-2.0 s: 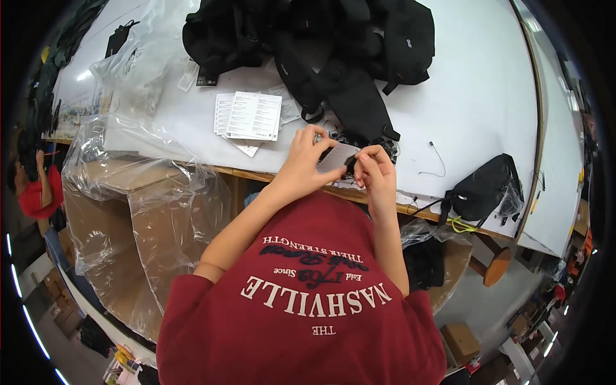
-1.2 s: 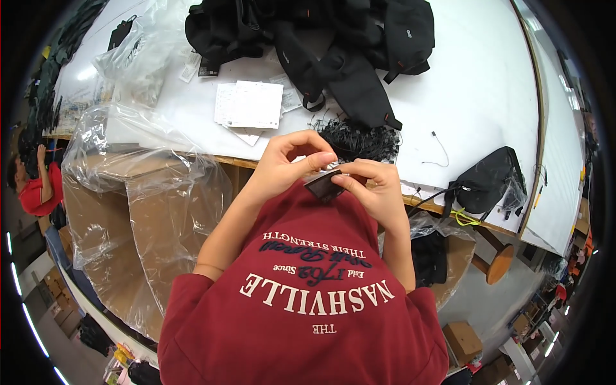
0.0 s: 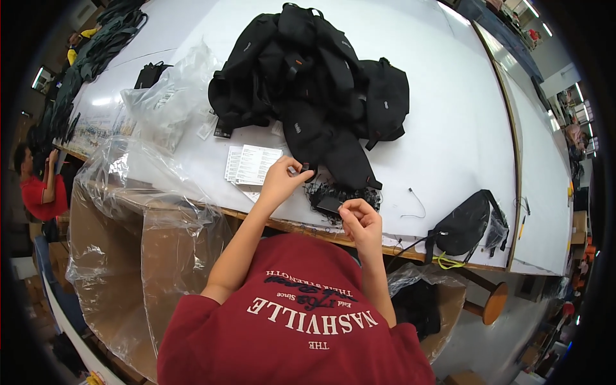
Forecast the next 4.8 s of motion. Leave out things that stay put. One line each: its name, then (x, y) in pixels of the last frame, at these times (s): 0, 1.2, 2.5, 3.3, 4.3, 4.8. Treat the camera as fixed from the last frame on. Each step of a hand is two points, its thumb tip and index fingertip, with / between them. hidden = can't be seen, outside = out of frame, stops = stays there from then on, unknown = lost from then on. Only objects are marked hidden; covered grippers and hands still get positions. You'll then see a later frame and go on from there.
black zippered OSMO pouch: (303, 133) (313, 171) (312, 176) (315, 170) (309, 217) (301, 227)
black and white hang tags: (330, 204) (326, 222) (330, 233) hidden hidden (351, 252)
left hand: (312, 174)/(301, 173) (293, 198)/(293, 197) (318, 225)/(313, 225) (330, 260)/(326, 254) (301, 233)/(313, 227) (287, 248)/(285, 238)
right hand: (341, 210)/(340, 210) (341, 217)/(348, 211) (328, 215)/(328, 217) (303, 194)/(309, 184) (336, 222)/(337, 216) (344, 267)/(337, 241)

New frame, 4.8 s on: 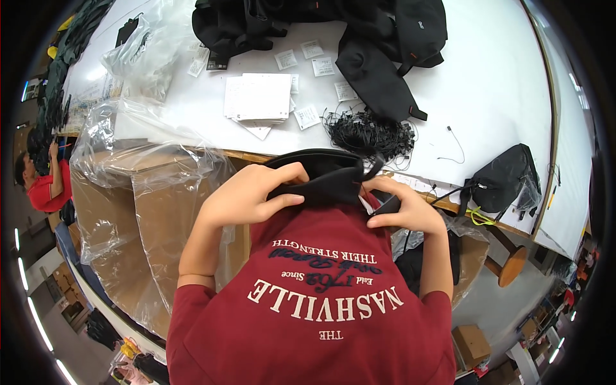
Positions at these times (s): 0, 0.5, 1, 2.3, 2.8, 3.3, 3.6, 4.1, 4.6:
black zippered OSMO pouch: (318, 177) (283, 196) (298, 194) (332, 183) (353, 160) (321, 121) (307, 106) (349, 155) (337, 171)
black and white hang tags: (379, 203) (409, 221) (434, 151) hidden hidden hidden hidden hidden hidden
small white desiccant packet: (346, 90) (346, 90) (346, 90) (336, 93) (350, 77) hidden hidden hidden hidden
left hand: (301, 200)/(298, 187) (267, 195)/(270, 189) (281, 205)/(277, 198) (347, 110)/(342, 104) (345, 89)/(340, 77) (307, 157)/(321, 103) (288, 114)/(302, 95) (346, 158)/(352, 129) (337, 130)/(361, 106)
right hand: (370, 222)/(363, 188) (398, 225)/(402, 204) (445, 140)/(433, 139) (358, 208)/(362, 192) (378, 184)/(377, 170) (365, 173)/(362, 154) (386, 151)/(387, 152) (408, 114)/(416, 106) (390, 135)/(393, 127)

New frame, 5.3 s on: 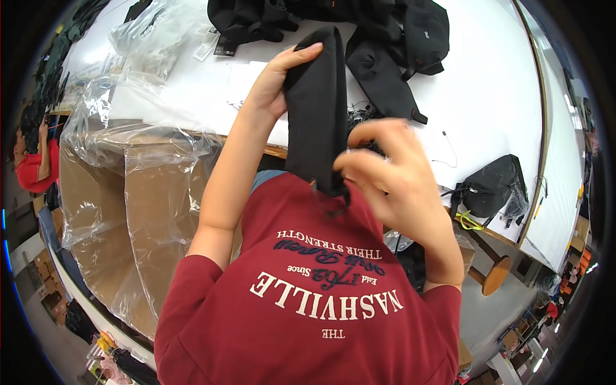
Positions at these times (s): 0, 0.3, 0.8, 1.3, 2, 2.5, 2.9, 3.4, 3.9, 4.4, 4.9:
black zippered OSMO pouch: (318, 111) (347, 114) (334, 178) (326, 228) (323, 250) (481, 86) (457, 84) stops
thin black tag string: (453, 152) (453, 152) (453, 152) (453, 152) (453, 152) (453, 152) (453, 152) (453, 150) (424, 128) hidden hidden
left hand: (313, 48)/(325, 50) (302, 74)/(325, 78) (303, 166)/(308, 141) (277, 253)/(282, 230) (278, 238)/(269, 230) (392, 318)/(399, 293) (347, 219)/(364, 219) (265, 109)/(237, 70) (287, 93)/(244, 67) (274, 88)/(240, 53) (274, 90)/(246, 52)
right hand: (358, 176)/(350, 159) (366, 161)/(337, 135) (370, 191)/(382, 157) (382, 264)/(375, 246) (385, 250)/(398, 242) (488, 101)/(492, 107) (447, 148)/(448, 142) (456, 153)/(459, 155) (425, 131)/(428, 130) (388, 145)/(392, 147) (378, 150)/(382, 152)

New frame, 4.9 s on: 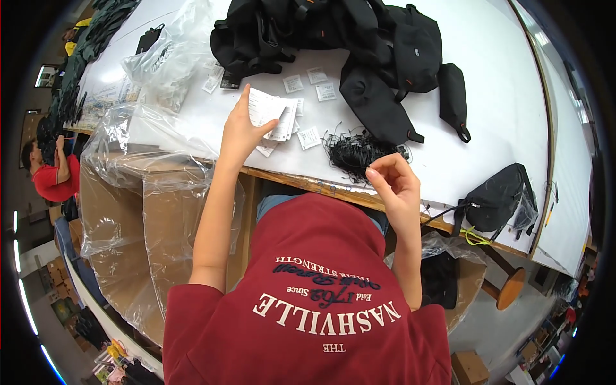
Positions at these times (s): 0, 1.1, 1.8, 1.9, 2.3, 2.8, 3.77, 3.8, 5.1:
black zippered OSMO pouch: hidden hidden hidden hidden outside outside (333, 101) (332, 102) (325, 127)
black and white hang tags: (265, 108) (311, 166) (315, 205) (314, 203) (339, 167) (340, 168) hidden hidden (367, 168)
left hand: (276, 120)/(248, 85) (315, 173)/(316, 155) (324, 181)/(328, 179) (326, 181)/(326, 180) (339, 95)/(335, 88) (313, 19)/(298, 15) (346, 148)/(345, 144) (346, 148)/(345, 144) (355, 187)/(351, 188)
right hand: (369, 173)/(374, 174) (334, 162)/(339, 160) (334, 192)/(340, 188) (333, 191)/(338, 186) (356, 170)/(352, 172) (355, 175)/(351, 176) (358, 154)/(359, 149) (358, 154)/(359, 148) (366, 182)/(376, 169)

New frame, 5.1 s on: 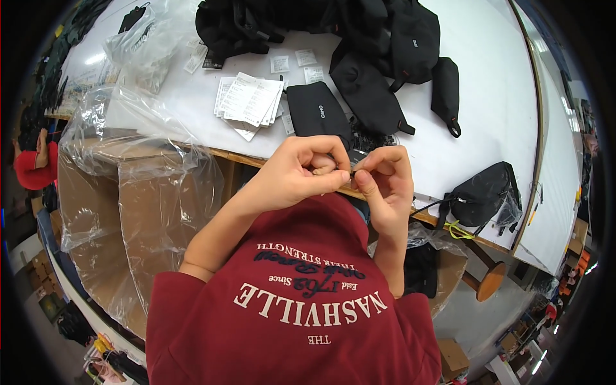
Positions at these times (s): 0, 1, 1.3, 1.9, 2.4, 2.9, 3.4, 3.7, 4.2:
black zippered OSMO pouch: (318, 114) (305, 119) (316, 121) (300, 153) (318, 156) (294, 201) (291, 202) (280, 200) (290, 195)
black and white hang tags: (357, 159) (354, 199) (354, 209) (327, 196) (343, 201) (440, 128) (354, 105) (380, 92) (391, 84)
left hand: (344, 178)/(339, 179) (338, 228)/(334, 222) (320, 171)/(321, 153) (298, 171)/(305, 160) (296, 165)/(289, 153) (285, 216)/(280, 207) (290, 220)/(285, 211) (293, 205)/(291, 190) (308, 207)/(315, 181)
right hand: (356, 173)/(367, 160) (303, 155)/(319, 138) (343, 141)/(351, 140) (345, 179)/(345, 171) (339, 206)/(345, 162) (461, 168)/(430, 148) (368, 111)/(362, 132) (389, 101)/(386, 114) (399, 94)/(403, 114)

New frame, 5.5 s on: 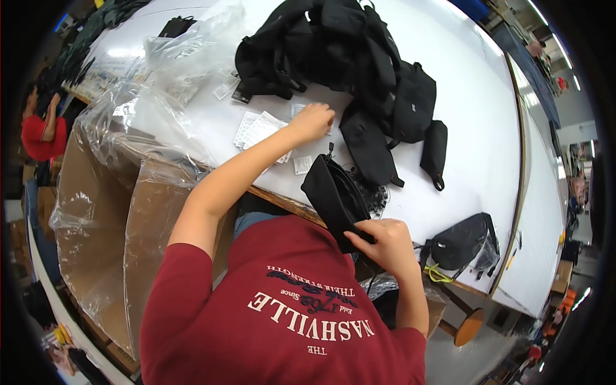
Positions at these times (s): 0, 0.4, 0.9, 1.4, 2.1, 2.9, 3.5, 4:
black zippered OSMO pouch: (337, 199) (341, 189) (335, 153) (329, 169) (345, 193) (307, 202) (302, 175) (302, 171)
small white desiccant packet: (327, 128) (336, 115) hidden hidden hidden hidden hidden hidden
left hand: (327, 134)/(329, 122) (336, 120)/(334, 114) (310, 154)/(302, 118) (324, 175)/(331, 154) (341, 195)/(353, 180) (309, 171)/(332, 164) (309, 122)/(321, 127) (312, 119)/(322, 122)
right hand: (350, 235)/(360, 232) (352, 224)/(362, 221) (349, 198)/(356, 192) (374, 189)/(375, 193) (390, 172)/(393, 170) (353, 172)/(355, 169) (313, 214)/(315, 208) (308, 222)/(308, 216)

